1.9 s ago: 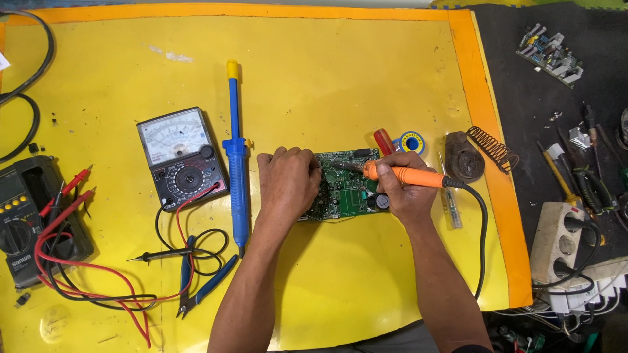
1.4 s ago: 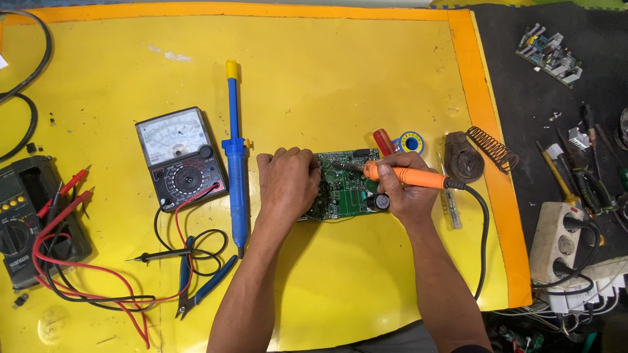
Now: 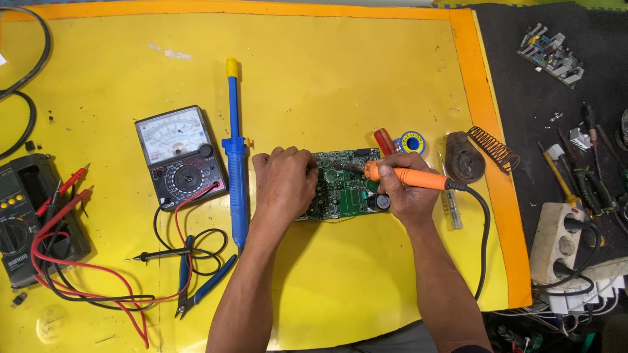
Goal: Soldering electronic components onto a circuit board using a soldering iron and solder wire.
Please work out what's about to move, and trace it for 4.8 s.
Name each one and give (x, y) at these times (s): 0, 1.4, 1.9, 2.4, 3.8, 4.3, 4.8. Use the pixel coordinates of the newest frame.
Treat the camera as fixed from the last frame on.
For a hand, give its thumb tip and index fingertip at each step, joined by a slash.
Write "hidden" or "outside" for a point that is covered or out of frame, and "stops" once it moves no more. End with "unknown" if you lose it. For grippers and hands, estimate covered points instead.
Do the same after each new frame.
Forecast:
green circuit board: (336, 185) (334, 187) (342, 142) (325, 142) stops
orange soldering iron: (395, 175) (373, 144) (398, 146) (385, 157) (418, 185) (402, 191) (402, 191)
left hand: (313, 174)/(311, 172) (311, 171)/(315, 170) (314, 185)/(318, 186) (336, 187)/(338, 184) (317, 177)/(313, 177) stops
right hand: (384, 167)/(382, 166) (363, 159)/(358, 139) (392, 153)/(385, 141) (357, 178)/(367, 153) (415, 169)/(416, 179) (396, 176)/(400, 191) (395, 175)/(402, 191)

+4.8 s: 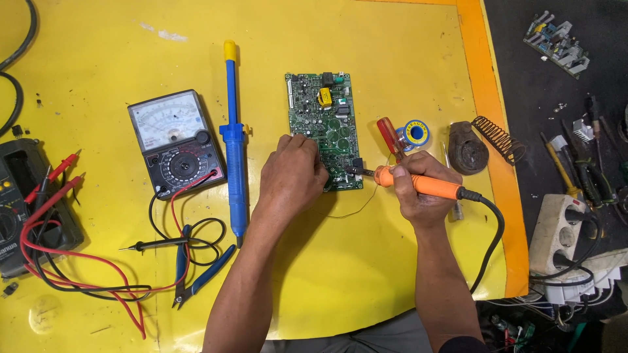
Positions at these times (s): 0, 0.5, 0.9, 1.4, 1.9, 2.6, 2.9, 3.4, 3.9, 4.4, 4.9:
green circuit board: (324, 132) (324, 132) (323, 132) (323, 132) (323, 131) (324, 132) (326, 133) (321, 135) (318, 143) (309, 142) (316, 141)
orange soldering iron: (405, 180) (409, 181) (404, 181) (406, 185) (404, 185) (410, 161) (370, 150) (360, 152) (378, 129) (356, 141) (354, 136)
left hand: (317, 169)/(315, 166) (319, 169)/(316, 165) (318, 169)/(315, 166) (320, 169)/(317, 165) (322, 170)/(318, 164) (321, 160)/(317, 158) (308, 150)/(306, 153) (319, 181)/(316, 187) (293, 186)/(292, 184) (288, 165)/(286, 168) (299, 151)/(298, 154)
right hand: (398, 165)/(405, 181) (405, 166)/(408, 180) (399, 166)/(404, 181) (401, 170)/(409, 185) (397, 170)/(404, 185) (404, 158)/(406, 151) (362, 172)/(357, 146) (351, 178)/(346, 151) (363, 150)/(368, 125) (344, 162)/(339, 137) (345, 159)/(338, 134)

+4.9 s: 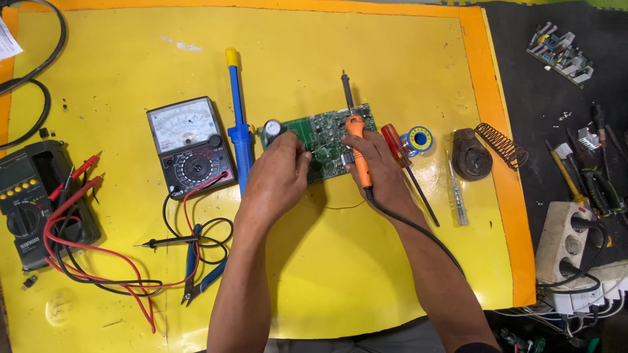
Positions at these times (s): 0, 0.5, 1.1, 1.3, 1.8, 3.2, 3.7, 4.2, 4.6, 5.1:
green circuit board: (321, 145) (326, 142) (326, 148) (325, 148) (325, 147) (325, 148) (323, 162) (320, 167) stops
orange soldering iron: (358, 141) (364, 146) (357, 152) (362, 157) (381, 159) (382, 140) (374, 143) (370, 147) (372, 146) (392, 150)
left hand: (304, 154)/(303, 158) (308, 161)/(304, 164) (304, 163)/(301, 165) (317, 169)/(316, 173) (316, 162)/(315, 165) (311, 146)/(307, 145) (312, 152)/(306, 154) (318, 150)/(314, 152) (318, 148)/(316, 152) (314, 168)/(313, 172)
right hand: (349, 163)/(343, 138) (351, 167)/(349, 144) (347, 169)/(342, 148) (342, 175)/(349, 154) (367, 163)/(370, 156) (364, 153)/(372, 128) (358, 160)/(362, 129) (359, 165)/(357, 137) (360, 164)/(359, 137) (375, 155)/(378, 136)

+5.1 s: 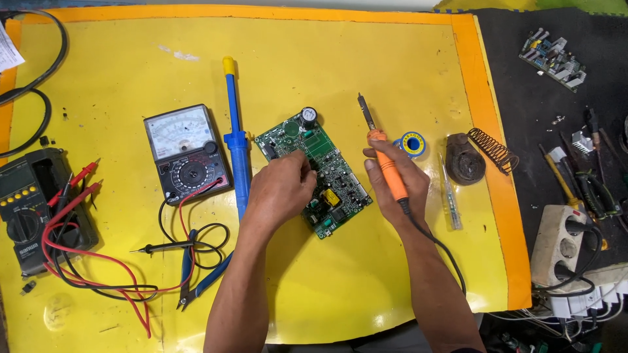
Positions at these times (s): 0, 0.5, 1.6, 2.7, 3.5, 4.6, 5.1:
green circuit board: (313, 176) (312, 175) (331, 141) stops
orange soldering iron: (384, 156) (359, 159) (362, 152) (413, 193) (393, 202) (384, 207) (384, 208)
left hand: (308, 175)/(307, 178) (312, 200)/(315, 201) (299, 186)/(301, 183) (298, 204)/(299, 207) (303, 198)/(303, 202) (306, 201)/(304, 199) (309, 203)/(302, 200)
right hand: (367, 161)/(370, 143) (348, 175)/(348, 149) (354, 170)/(351, 140) (417, 182)/(404, 187) (383, 187)/(383, 205) (378, 194)/(378, 208) (376, 196)/(375, 211)

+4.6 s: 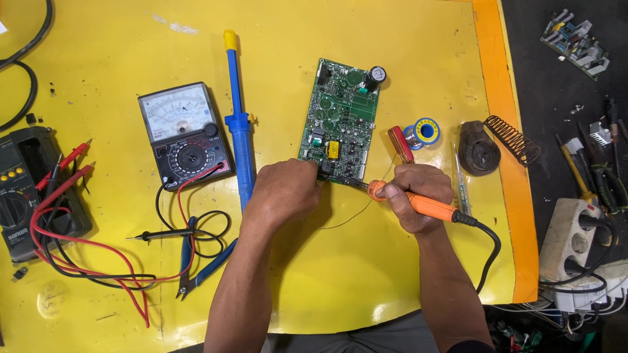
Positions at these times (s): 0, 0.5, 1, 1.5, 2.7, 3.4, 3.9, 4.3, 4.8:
green circuit board: (339, 123) (340, 123) (339, 123) (341, 123) (334, 127) (325, 140) (332, 143) (331, 145) (327, 153)
orange soldering iron: (397, 197) (397, 199) (400, 198) (396, 200) (375, 142) (363, 140) (368, 139) (369, 132) (395, 136)
red-handled screwdriver: (403, 148) (403, 148) (403, 148) (403, 148) (403, 148) (403, 148) (415, 166) (415, 179) (444, 211)
left hand: (312, 189)/(310, 186) (316, 190)/(308, 187) (303, 189)/(306, 190) (309, 186)/(310, 187) (311, 165)/(310, 166) (311, 192)/(316, 195) (301, 181)/(303, 183) (310, 183)/(313, 182) (299, 180)/(302, 174)
right hand: (391, 183)/(390, 198) (390, 185)/(387, 201) (390, 185)/(390, 201) (386, 188)/(387, 204) (358, 161)/(362, 133) (352, 161)/(350, 129) (355, 150)/(351, 130) (345, 150)/(356, 121) (377, 155)/(382, 124)

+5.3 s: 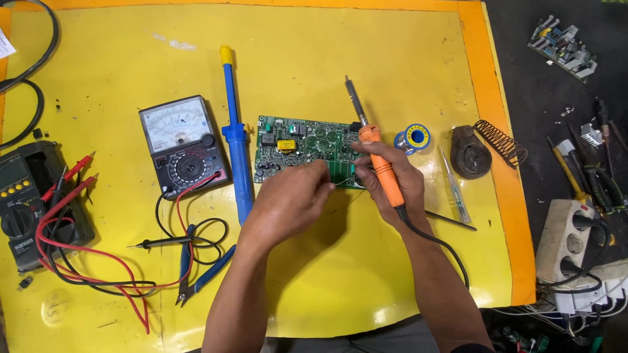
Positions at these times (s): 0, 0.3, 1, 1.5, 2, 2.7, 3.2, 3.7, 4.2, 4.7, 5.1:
green circuit board: (314, 153) (315, 153) (318, 161) (320, 161) (319, 163) (326, 185) stops
orange soldering iron: (377, 154) (368, 166) (362, 164) (395, 163) (396, 169) (391, 165) (393, 179) (388, 178) stops
left hand: (325, 190)/(324, 189) (332, 181)/(332, 181) (307, 155)/(305, 159) (318, 148)/(313, 144) (322, 147)/(315, 142) (312, 162)/(307, 165) (310, 164)/(306, 166) stops
right hand: (359, 171)/(365, 146) (355, 170)/(358, 158) (356, 189)/(348, 161) (384, 171)/(388, 151) (390, 162)/(387, 157) (384, 162)/(386, 160) (382, 171)/(389, 170) (376, 172)/(382, 171) stops

